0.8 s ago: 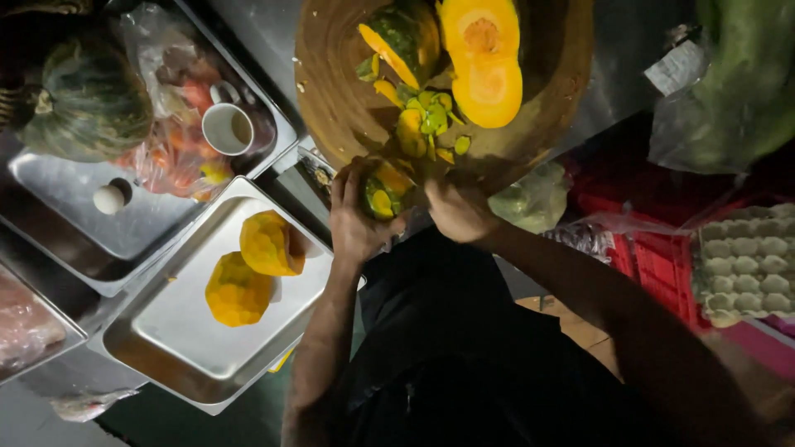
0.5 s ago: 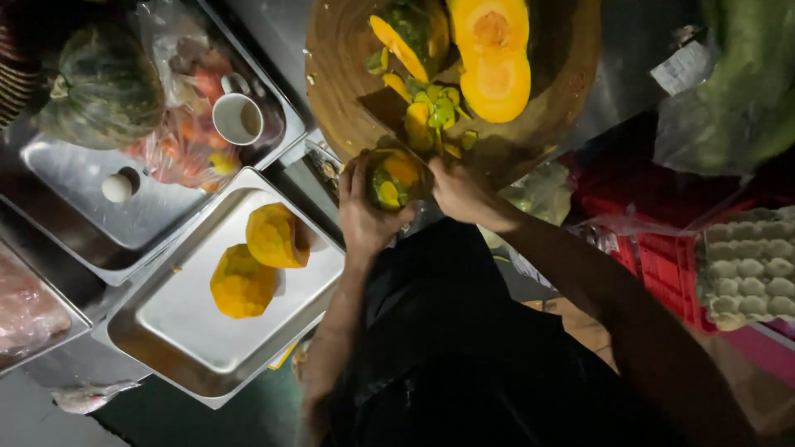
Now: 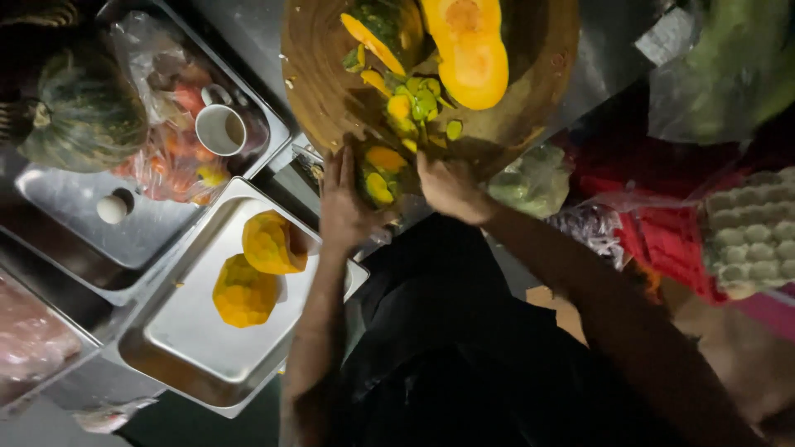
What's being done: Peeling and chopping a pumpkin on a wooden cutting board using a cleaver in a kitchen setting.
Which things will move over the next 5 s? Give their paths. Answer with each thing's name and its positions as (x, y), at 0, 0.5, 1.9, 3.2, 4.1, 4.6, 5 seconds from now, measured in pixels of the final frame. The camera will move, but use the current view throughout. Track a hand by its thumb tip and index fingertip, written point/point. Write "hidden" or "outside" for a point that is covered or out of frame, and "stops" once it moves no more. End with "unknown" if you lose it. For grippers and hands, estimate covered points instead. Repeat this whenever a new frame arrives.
partly peeled pumpkin chunk: (383, 176) (384, 157) (383, 162) (378, 165) (374, 175) (374, 179) (352, 120)
steel cleaver: (395, 130) (425, 165) (419, 164) (409, 172) (401, 150) (368, 132) (412, 103)
left hand: (401, 206)/(342, 146) (413, 187)/(356, 144) (413, 187)/(348, 144) (408, 183)/(341, 159) (403, 196)/(331, 173) (399, 203)/(334, 168) (381, 179)/(332, 104)
right hand: (423, 168)/(426, 165) (466, 205)/(450, 186) (439, 221)/(437, 196) (425, 220)/(425, 199) (443, 201)/(443, 174) (418, 178)/(415, 155) (467, 144)/(469, 135)

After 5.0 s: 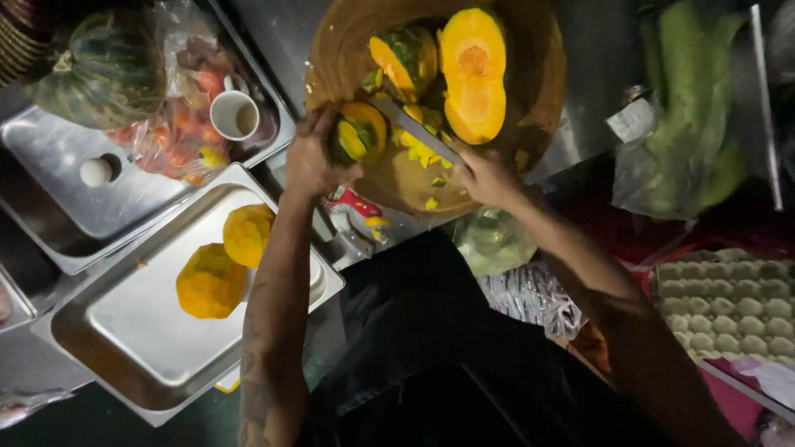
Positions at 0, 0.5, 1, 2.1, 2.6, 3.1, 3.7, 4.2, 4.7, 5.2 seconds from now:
partly peeled pumpkin chunk: (356, 133) (343, 127) (352, 122) (362, 114) (329, 137) (316, 136) (299, 214) (268, 249) (264, 253) (252, 274)
steel cleaver: (414, 128) (547, 167) (451, 199) (456, 157) (461, 144) (446, 124) (406, 108) (379, 120) (518, 185) (391, 201)
pile of pumpkin peels: (422, 139) (419, 124) (420, 127) (387, 162) (387, 162) (386, 145) (386, 143) (370, 168) (376, 167) (364, 166)
left hand: (376, 187)/(344, 111) (461, 188)/(439, 142) (379, 145)/(325, 103) (363, 132)/(315, 106) (354, 167)/(304, 143) (316, 153)/(276, 139) (265, 246)/(273, 214) (236, 296)/(243, 254) (218, 289)/(236, 247) (210, 316)/(223, 268)
right hand: (457, 173)/(460, 166) (543, 219)/(541, 231) (469, 231)/(468, 235) (474, 205)/(466, 186) (492, 184)/(484, 168) (477, 169)/(472, 156) (438, 144)/(431, 128) (411, 148)/(412, 134) (503, 223)/(512, 226) (398, 216)/(400, 214)

